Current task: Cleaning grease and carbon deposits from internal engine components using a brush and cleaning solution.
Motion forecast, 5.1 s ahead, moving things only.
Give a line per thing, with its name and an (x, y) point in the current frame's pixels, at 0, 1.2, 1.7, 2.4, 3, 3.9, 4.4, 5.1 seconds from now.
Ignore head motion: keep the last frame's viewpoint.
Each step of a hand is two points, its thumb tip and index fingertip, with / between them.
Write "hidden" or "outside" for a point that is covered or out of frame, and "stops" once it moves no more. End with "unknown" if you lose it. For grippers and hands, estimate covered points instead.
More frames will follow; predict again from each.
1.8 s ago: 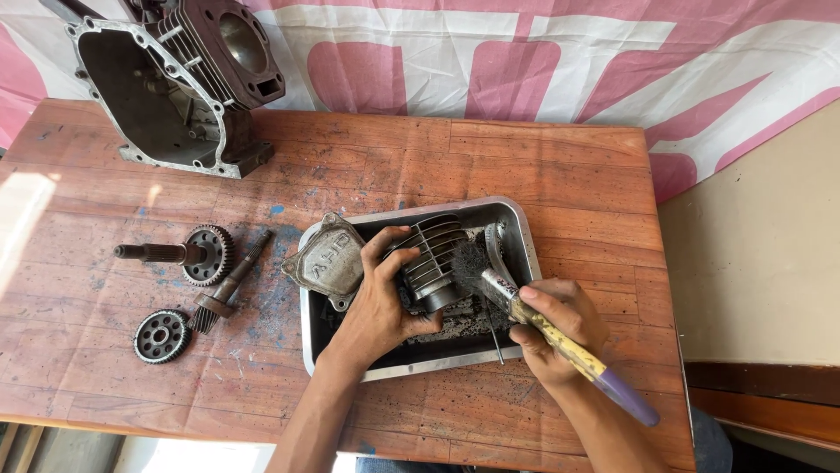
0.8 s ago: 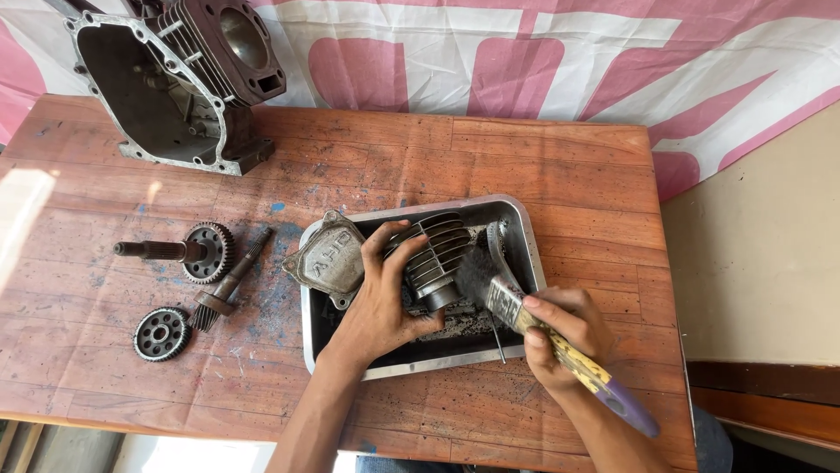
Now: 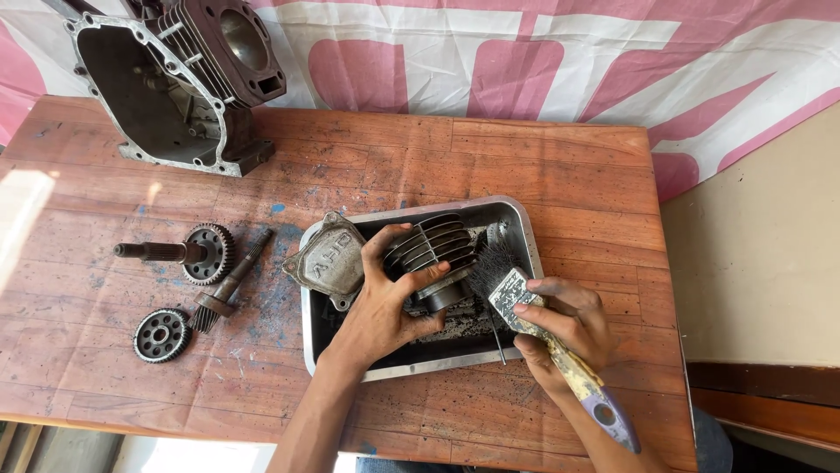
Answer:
paintbrush with yellow and purple handle: (551, 344) (519, 341) (539, 351) (541, 328) (545, 312) (528, 338) (535, 334) (554, 361)
left hand: (448, 319)/(444, 267) (383, 267)/(403, 215) (411, 271)/(395, 220) (389, 305)/(413, 268) (400, 298)/(423, 245) (459, 324)/(413, 218) (456, 315)/(423, 225) (454, 349)/(427, 235)
right hand: (518, 332)/(524, 305) (475, 338)/(508, 326) (497, 343)/(532, 330) (499, 315)/(533, 305) (508, 293)/(536, 287) (493, 326)/(520, 315) (506, 316)/(527, 307) (522, 347)/(542, 335)

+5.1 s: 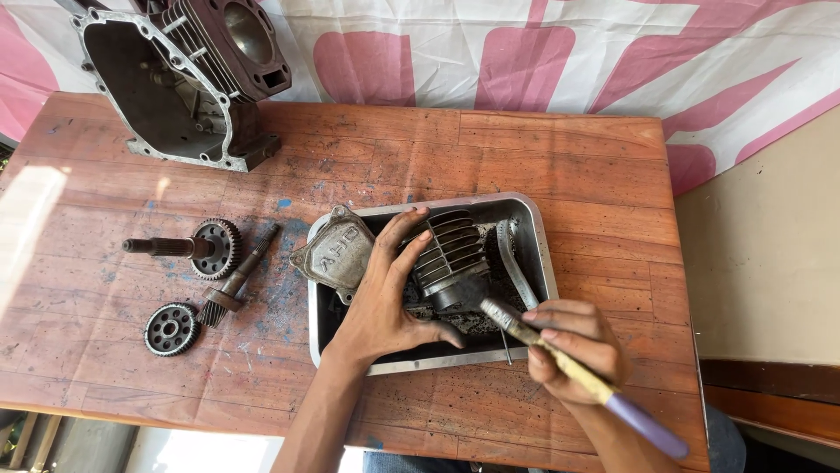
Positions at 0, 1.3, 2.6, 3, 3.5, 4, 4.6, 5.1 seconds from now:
paintbrush with yellow and purple handle: (562, 359) (535, 349) (564, 328) (578, 273) (585, 280) (604, 287) (620, 291) (615, 289)
small finned engine cylinder: (448, 256) (441, 256) (440, 259) (439, 254) (439, 249) (432, 231) (445, 242) (453, 251)
left hand: (460, 347)/(431, 232) (427, 276)/(416, 248) (421, 281)/(412, 253) (454, 297)/(422, 236) (449, 279)/(408, 223) (437, 242)/(431, 193) (430, 210)/(427, 183) (440, 206)/(436, 194)
right hand: (528, 345)/(549, 333) (493, 351)/(513, 331) (521, 326)/(541, 301) (562, 275)/(570, 260) (568, 271)/(568, 271) (586, 265)/(599, 262) (613, 260)/(642, 257) (612, 260)/(631, 261)

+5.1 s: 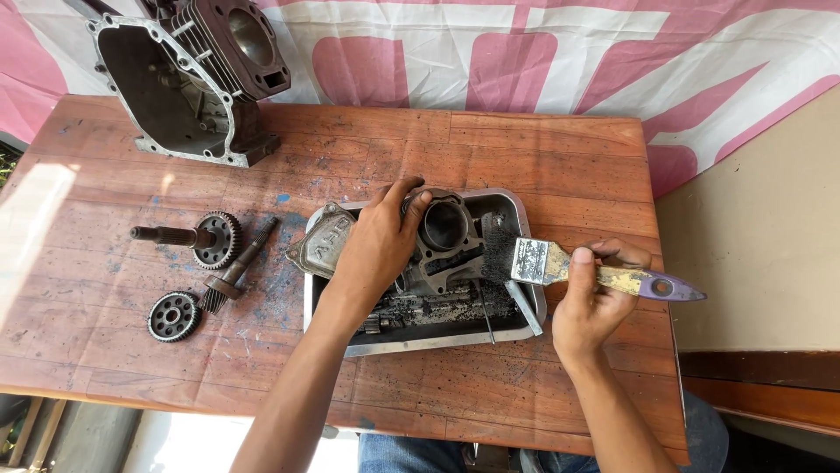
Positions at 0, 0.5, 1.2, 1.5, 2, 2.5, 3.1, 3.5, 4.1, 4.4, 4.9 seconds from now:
paintbrush with yellow and purple handle: (591, 273) (597, 269) (567, 320) (524, 361) (530, 342) (517, 365) (474, 376) (476, 369) (555, 336) (565, 324) (551, 336)
small finned engine cylinder: (440, 239) (443, 241) (439, 246) (437, 253) (432, 250) (433, 254) (435, 254) (434, 254) (432, 253) stops
left hand: (427, 195)/(424, 185) (464, 305)/(436, 201) (439, 319)/(439, 236) (423, 324)/(433, 240) (414, 316)/(396, 235) (418, 320)/(393, 265) (409, 321)/(402, 274) (412, 319)/(400, 274) (439, 320)/(408, 277) (451, 308)/(425, 271) (442, 283)/(423, 267)
right hand: (588, 246)/(605, 247) (587, 239)/(605, 244) (550, 299)/(567, 306) (498, 351)/(520, 353) (512, 337)/(532, 338) (491, 363)/(515, 364) (453, 373)/(474, 379) (455, 372)/(477, 380) (537, 320)/(551, 326) (543, 299)/(558, 312) (538, 313)/(559, 318)

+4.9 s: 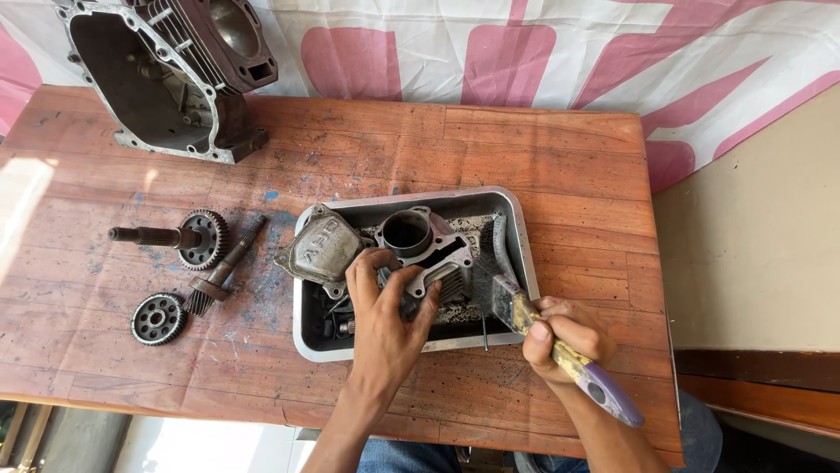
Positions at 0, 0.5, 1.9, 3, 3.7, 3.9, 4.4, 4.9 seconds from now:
paintbrush with yellow and purple handle: (551, 342) (574, 307) (557, 305) (571, 290) (570, 281) (554, 283) (549, 303) (559, 275)
small finned engine cylinder: (423, 258) (421, 263) (428, 231) stops
left hand: (440, 287)/(420, 270) (430, 256)/(414, 245) (442, 196)/(438, 174) (434, 196)/(435, 177) stops
right hand: (538, 318)/(559, 323) (579, 315)/(596, 301) (536, 306)/(533, 283) (543, 288)/(546, 272) (540, 277)/(550, 264) (528, 277)/(532, 270) (515, 295)/(521, 284) (526, 257)/(542, 253)

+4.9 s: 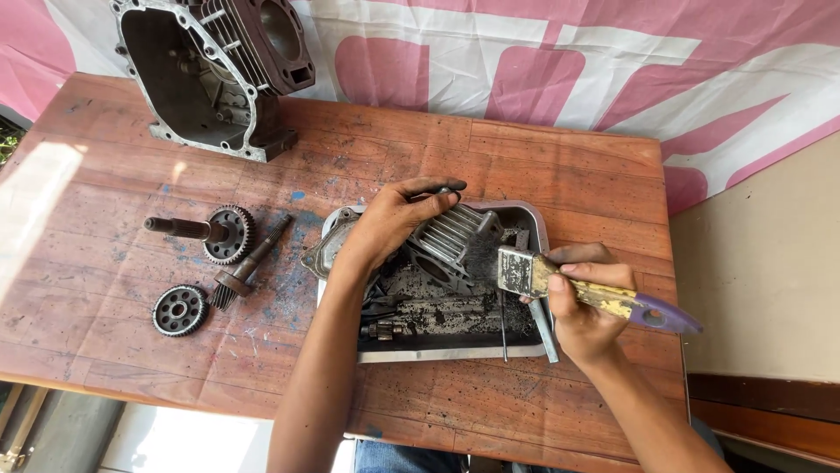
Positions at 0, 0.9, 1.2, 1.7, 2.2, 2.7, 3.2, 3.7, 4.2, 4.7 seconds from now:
paintbrush with yellow and purple handle: (581, 289) (593, 271) (614, 264) (586, 226) (597, 237) (599, 245) (602, 270) (593, 273) (592, 252) (592, 220)
small finned engine cylinder: (450, 242) (452, 241) (448, 244) (444, 240) (445, 242) (451, 243) (454, 246) (460, 245) (473, 246) (486, 247)
left hand: (458, 207)/(458, 189) (459, 203)/(459, 189) (450, 206)/(454, 199) (442, 203)/(445, 203) (444, 204)/(447, 205) (451, 201)/(452, 206) (445, 198)/(448, 205) (428, 179)/(470, 163) (417, 173)/(471, 149) (444, 192)/(471, 162)
right hand: (549, 270)/(565, 267) (564, 249)/(574, 256) (588, 239)/(604, 246) (562, 208)/(576, 212) (582, 214)/(593, 218) (588, 229)/(597, 226) (584, 255)/(594, 254) (575, 270)/(576, 263) (575, 238)/(589, 222) (560, 204)/(575, 200)

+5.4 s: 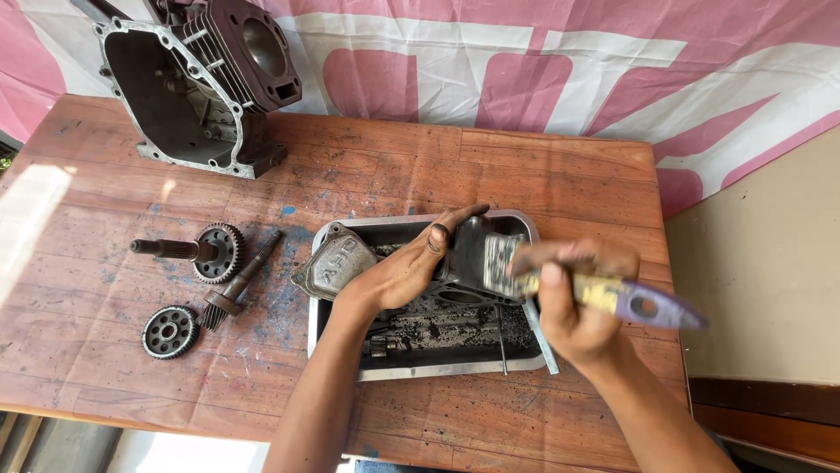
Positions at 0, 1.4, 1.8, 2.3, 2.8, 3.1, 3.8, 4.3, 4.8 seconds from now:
paintbrush with yellow and purple handle: (577, 286) (589, 225) (605, 236) (579, 226) (613, 214) (644, 258) (611, 273) (541, 303) (520, 298)
small finned engine cylinder: (479, 261) (482, 262) (486, 261) (486, 258) (483, 258) (471, 258) (458, 259) (439, 259) (437, 259)
left hand: (442, 217)/(475, 204) (444, 223)/(465, 215) (451, 237)/(465, 222) (471, 237)/(474, 224) (466, 224)/(478, 205) (449, 228)/(471, 191) (458, 244)/(455, 223) (446, 244)/(447, 220) (438, 234)/(444, 216)
right hand: (546, 264)/(559, 252) (564, 202)/(578, 196) (584, 216)/(594, 213) (548, 210)/(555, 201) (600, 196)/(600, 188) (650, 241)/(648, 233) (592, 268)/(591, 260) (523, 315)/(513, 295) (527, 352)/(497, 329)

